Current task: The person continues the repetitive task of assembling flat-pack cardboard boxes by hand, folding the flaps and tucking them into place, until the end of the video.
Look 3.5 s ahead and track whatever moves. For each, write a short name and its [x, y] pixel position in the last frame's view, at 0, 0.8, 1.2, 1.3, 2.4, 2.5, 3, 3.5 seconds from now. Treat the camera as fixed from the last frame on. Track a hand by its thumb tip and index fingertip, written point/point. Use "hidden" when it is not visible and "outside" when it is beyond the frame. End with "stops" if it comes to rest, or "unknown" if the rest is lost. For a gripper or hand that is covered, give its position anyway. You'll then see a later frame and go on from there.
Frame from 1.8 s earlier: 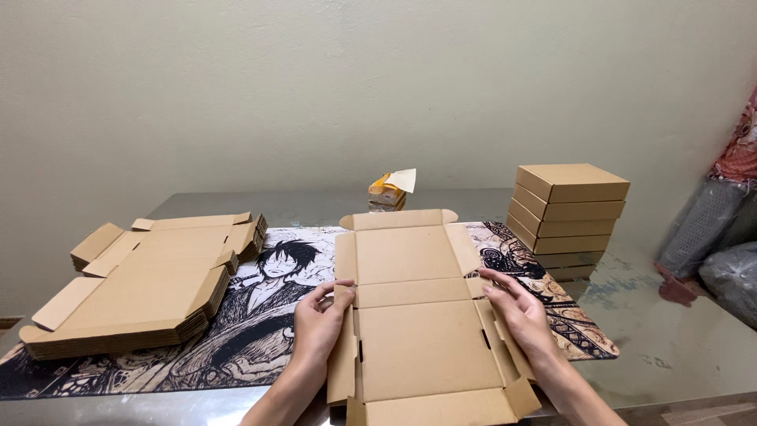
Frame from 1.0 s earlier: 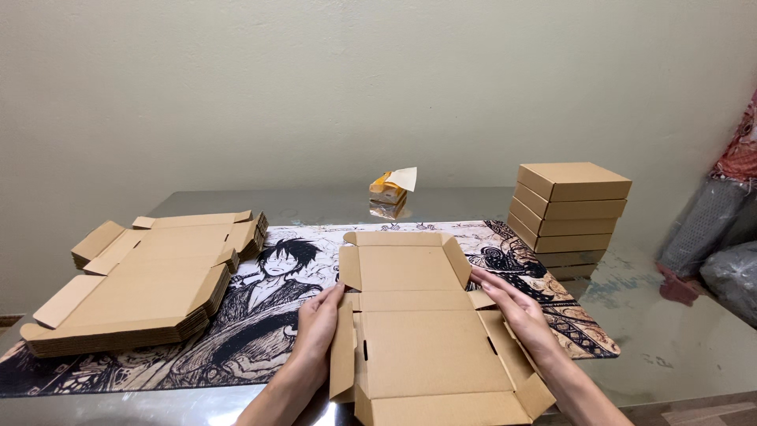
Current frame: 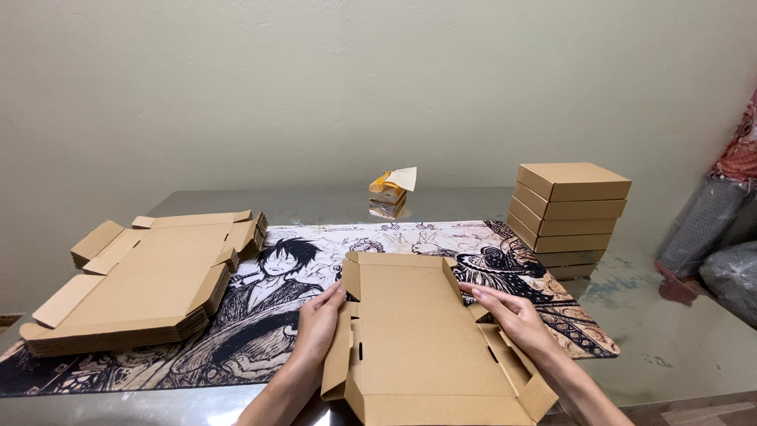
brown cardboard folding mailer box: [416, 331] [417, 335] [420, 339] [421, 344] [430, 370] [430, 372] stops
left hand: [344, 295]/[345, 285] [356, 302]/[363, 279] [364, 288]/[369, 299] [363, 291]/[368, 293] [373, 314]/[366, 280] [372, 317]/[365, 281] [371, 317]/[360, 279] [370, 320]/[376, 274]
right hand: [478, 299]/[462, 289] [473, 301]/[460, 280] [483, 297]/[474, 286] [487, 296]/[478, 289] [492, 309]/[472, 278] [493, 311]/[471, 278] [491, 311]/[469, 275] [488, 309]/[480, 282]

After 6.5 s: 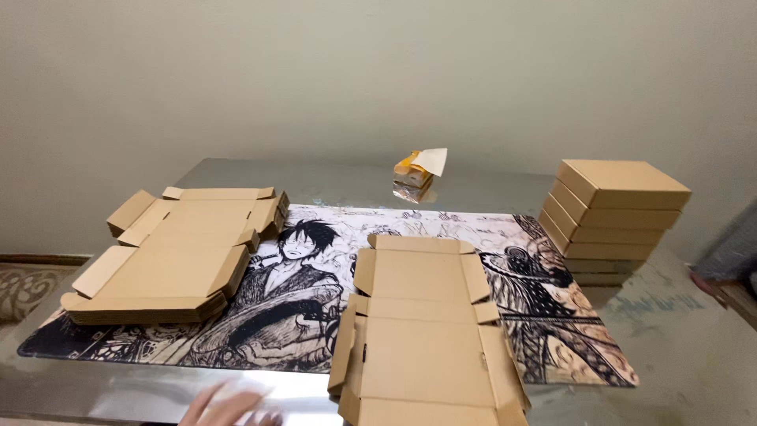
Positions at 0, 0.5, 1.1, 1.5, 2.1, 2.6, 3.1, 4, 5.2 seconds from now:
brown cardboard folding mailer box: [422, 323] [419, 325] [421, 325] [424, 327] [427, 333] [420, 305] [423, 333] stops
left hand: [281, 425]/[261, 399] [390, 268]/[373, 240] [385, 268]/[376, 251] [377, 258]/[358, 232] [370, 249]/[370, 235] [344, 242]/[335, 228] [378, 258]/[370, 238] [377, 259]/[383, 240] [375, 255]/[380, 236]
right hand: outside/[591, 411] [442, 274]/[440, 254] [446, 273]/[441, 258] [448, 274]/[441, 253] [451, 271]/[448, 243] [494, 240]/[480, 239] [474, 250]/[470, 240] [467, 270]/[467, 248] [468, 259]/[472, 244]

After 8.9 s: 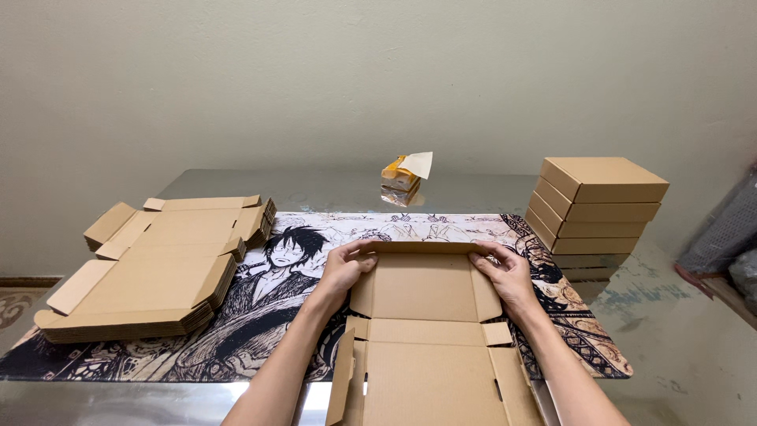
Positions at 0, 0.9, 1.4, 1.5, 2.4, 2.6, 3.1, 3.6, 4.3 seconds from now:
brown cardboard folding mailer box: [426, 337] [425, 338] [420, 303] [412, 294] [425, 290] [425, 286] [430, 285] stops
left hand: [381, 261]/[385, 240] [378, 259]/[386, 241] [337, 248]/[342, 229] [324, 252]/[329, 232] [363, 246]/[367, 220] [384, 245]/[389, 242] [392, 260]/[390, 266] [391, 260]/[388, 271] [395, 268]/[388, 278]
right hand: [469, 260]/[474, 244] [470, 260]/[474, 242] [505, 239]/[499, 233] [521, 231]/[514, 228] [421, 291]/[421, 290] [420, 280]/[419, 279] [423, 276]/[425, 279] [429, 279]/[431, 280] [430, 279]/[434, 282]

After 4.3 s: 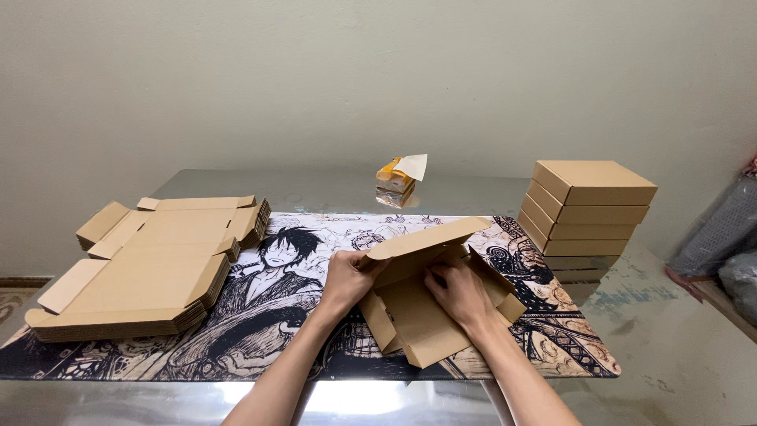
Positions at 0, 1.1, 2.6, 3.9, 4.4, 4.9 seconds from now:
brown cardboard folding mailer box: [426, 288] [426, 278] [391, 223] [423, 231] stops
left hand: [388, 267]/[382, 277] [394, 260]/[375, 279] [380, 254]/[359, 249] [403, 285]/[393, 235] [403, 281]/[398, 234] [405, 280]/[402, 233]
right hand: [423, 279]/[428, 282] [425, 275]/[429, 280] [452, 254]/[455, 235] [451, 260]/[448, 245] [458, 251]/[463, 242] [453, 249]/[460, 232]

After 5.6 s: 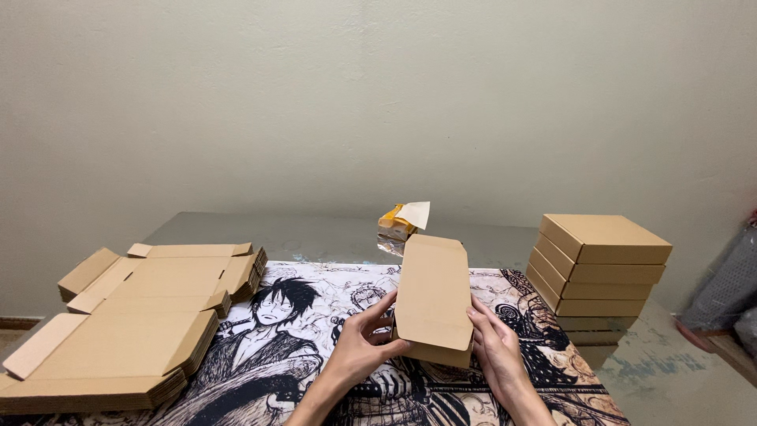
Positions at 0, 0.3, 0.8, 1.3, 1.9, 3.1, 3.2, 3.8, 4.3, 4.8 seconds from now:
brown cardboard folding mailer box: [434, 299] [435, 300] [431, 305] [403, 291] [402, 275] [472, 247] [473, 241] [458, 242] [433, 264] [434, 276]
left hand: [406, 349]/[397, 291] [408, 348]/[399, 292] [415, 345]/[392, 304] [378, 310]/[389, 318] [380, 322]/[371, 312] [431, 270]/[433, 259] [428, 266]/[429, 260] [422, 274]/[418, 271] [401, 299]/[394, 301] [407, 314]/[397, 321]
right hand: [471, 318]/[472, 300] [471, 316]/[472, 299] [473, 310]/[470, 297] [458, 325]/[465, 299] [446, 341]/[465, 297] [465, 316]/[498, 303] [474, 314]/[504, 296] [476, 304]/[502, 276] [458, 312]/[478, 278] [470, 322]/[486, 284]

